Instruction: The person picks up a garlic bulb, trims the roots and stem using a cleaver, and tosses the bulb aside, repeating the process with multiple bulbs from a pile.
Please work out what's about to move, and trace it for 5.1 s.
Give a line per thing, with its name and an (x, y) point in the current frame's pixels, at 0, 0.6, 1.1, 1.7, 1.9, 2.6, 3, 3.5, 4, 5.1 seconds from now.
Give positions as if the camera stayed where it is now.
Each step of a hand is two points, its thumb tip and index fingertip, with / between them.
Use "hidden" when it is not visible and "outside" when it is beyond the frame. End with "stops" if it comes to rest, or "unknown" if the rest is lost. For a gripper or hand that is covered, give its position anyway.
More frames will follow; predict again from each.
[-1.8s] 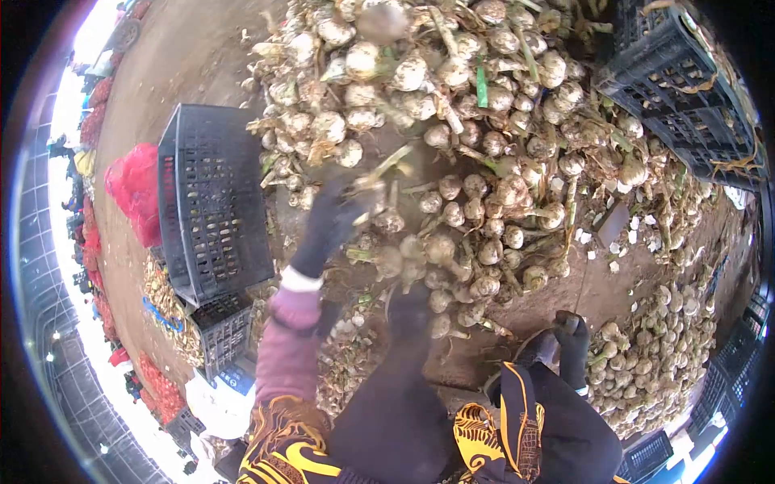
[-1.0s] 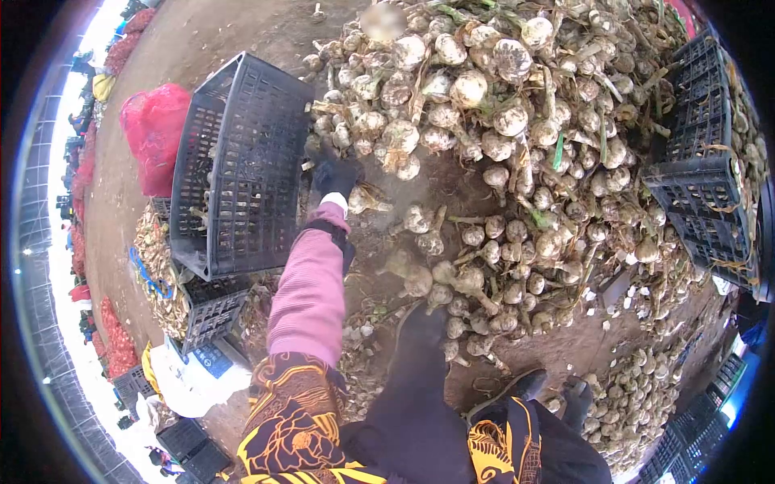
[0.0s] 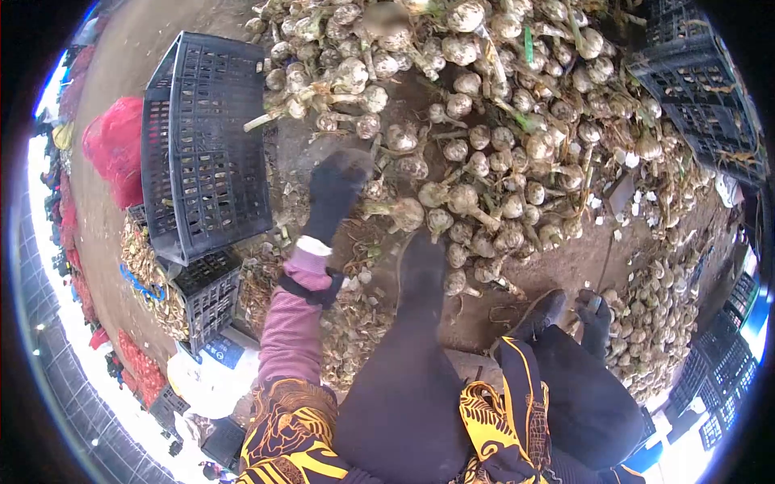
metal cleaver: (603, 264) (613, 275) (619, 278) hidden hidden hidden hidden hidden (604, 332) (527, 360)
garlic bulb with stem: (551, 234) (551, 234) (551, 234) (551, 234) (551, 234) (551, 234) (551, 234) (551, 234) hidden (533, 326)
small garlic bulb: hidden (440, 113) (437, 112) (161, 295) hidden hidden hidden hidden hidden hidden
left hand: (363, 172)/(366, 157) (399, 182)/(399, 171) (443, 113)/(434, 98) (120, 256)/(101, 207) unknown
right hand: (581, 308)/(585, 294) (585, 316)/(589, 302) (588, 318)/(593, 303) (601, 333)/(605, 321) (589, 376)/(594, 365) (558, 387)/(561, 382) (557, 357)/(563, 352) (556, 354)/(559, 342) (574, 357)/(575, 353) (546, 358)/(552, 351)

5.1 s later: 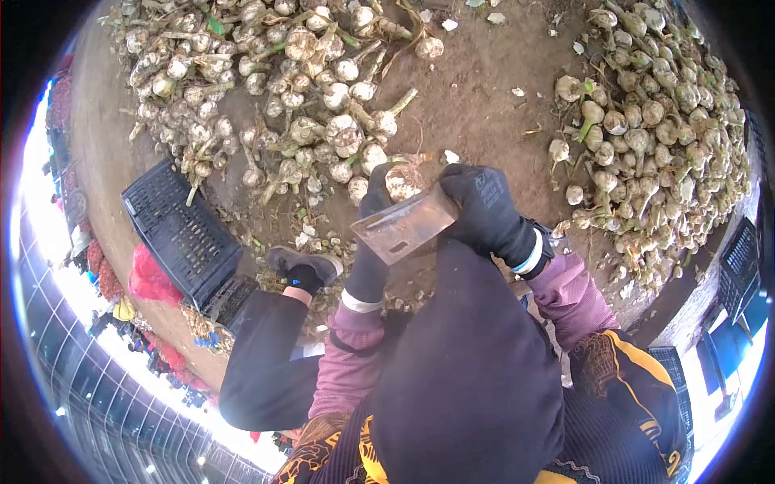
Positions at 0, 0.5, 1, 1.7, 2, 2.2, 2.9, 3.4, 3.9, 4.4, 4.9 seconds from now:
metal cleaver: (406, 225) (470, 162) (416, 215) (420, 208) (455, 167) (470, 171) (498, 156) (516, 147) (450, 176) (417, 213) (453, 168)
garlic bulb with stem: (404, 183) (419, 212) (415, 182) (421, 177) (418, 188) (411, 172) (529, 177) hidden hidden hidden hidden
garlic bulb with stem: (384, 123) (384, 123) (384, 123) (384, 123) (384, 123) (384, 123) (384, 123) (392, 119) (407, 157) (415, 174) (416, 203)
left hand: (413, 207)/(400, 171) (431, 220)/(412, 179) (426, 214)/(411, 174) (438, 219)/(422, 184) (452, 201)/(415, 165) (432, 183)/(400, 147) (524, 215)/(525, 150) (382, 131)/(389, 109) (403, 183)/(397, 146) (432, 204)/(407, 157) (439, 216)/(425, 174)
right hand: (444, 209)/(448, 196) (479, 193)/(486, 185) (450, 210)/(456, 194) (452, 213)/(457, 190) (465, 192)/(476, 192) (467, 182)/(474, 185) (475, 190)/(475, 193) (495, 174)/(491, 184) (459, 182)/(463, 164) (455, 210)/(464, 187) (475, 190)/(484, 184)

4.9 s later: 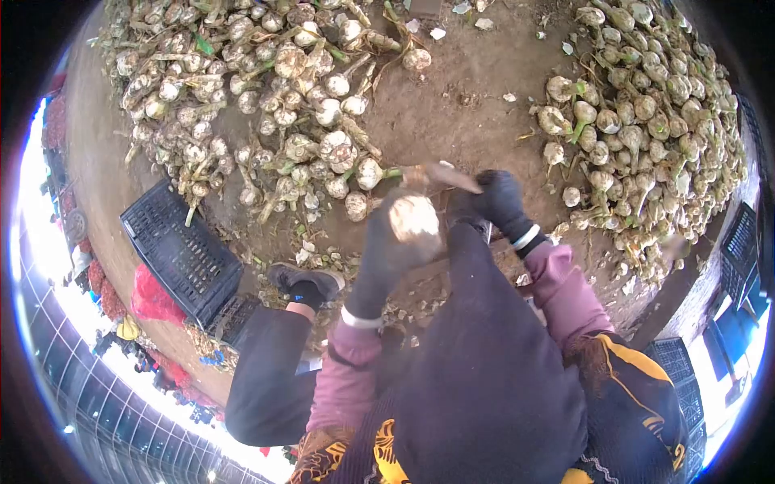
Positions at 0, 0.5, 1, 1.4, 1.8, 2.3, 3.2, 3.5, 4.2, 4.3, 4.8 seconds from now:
metal cleaver: (448, 178) (412, 216) (452, 184) (465, 168) (466, 153) (483, 155) (400, 233) (414, 227) (465, 162) (462, 159) (502, 127)
garlic bulb with stem: (413, 218) (406, 189) (411, 187) (389, 185) (439, 170) hidden hidden hidden hidden hidden hidden
garlic bulb with stem: (335, 146) (335, 146) (335, 146) (335, 146) (335, 146) (354, 159) (399, 192) (406, 197) (363, 181) (367, 181) (615, 184)
left hand: (436, 231)/(420, 189) (432, 222)/(404, 183) (434, 197)/(401, 163) (398, 205)/(393, 186) (471, 196)/(456, 156) (348, 155)/(330, 129) (412, 209)/(401, 174) (429, 230)/(402, 192) (353, 194)/(364, 164) (355, 192)/(371, 163) (546, 185)/(531, 108)
right hand: (471, 199)/(480, 193) (443, 222)/(449, 204) (461, 195)/(471, 191) (453, 194)/(458, 195) (460, 196)/(464, 202) (471, 187)/(473, 194) (447, 225)/(451, 201) (447, 215)/(450, 199) (455, 190)/(460, 194) (446, 185)/(450, 191) (489, 174)/(477, 172)

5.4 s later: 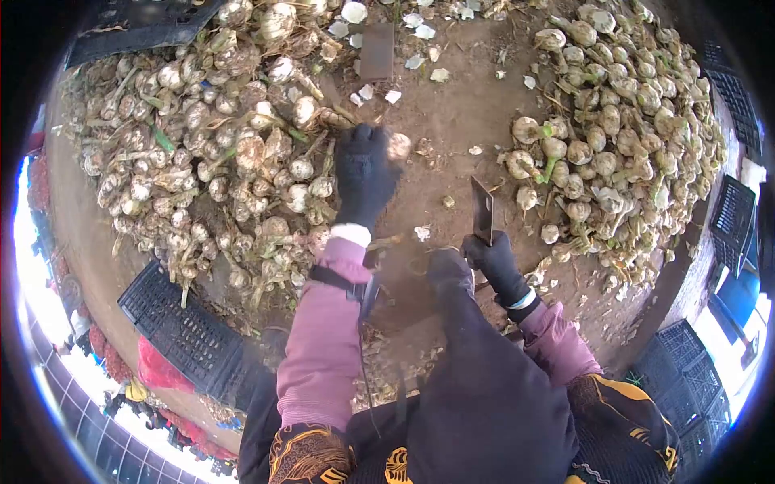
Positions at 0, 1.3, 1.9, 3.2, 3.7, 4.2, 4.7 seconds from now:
metal cleaver: (482, 211) (429, 253) (431, 245) (458, 221) (375, 313) (393, 306) (424, 251)
garlic bulb with long dry stem: (396, 145) (384, 291) (386, 296) hidden hidden hidden hidden
garlic bulb with stem: (319, 245) (319, 245) (319, 245) hidden (367, 280) (378, 292) (374, 295)
left hand: (395, 152)/(389, 125) (408, 300)/(373, 271) (409, 300)/(369, 273) (312, 255)/(301, 230) (366, 310)/(346, 269) (399, 314)/(371, 282) (396, 313)/(361, 276)
right hand: (467, 240)/(467, 251) (432, 274)/(440, 266) (436, 271)/(445, 260) (451, 255)/(456, 259) (405, 306)/(405, 288) (416, 302)/(417, 283) (426, 274)/(435, 264)

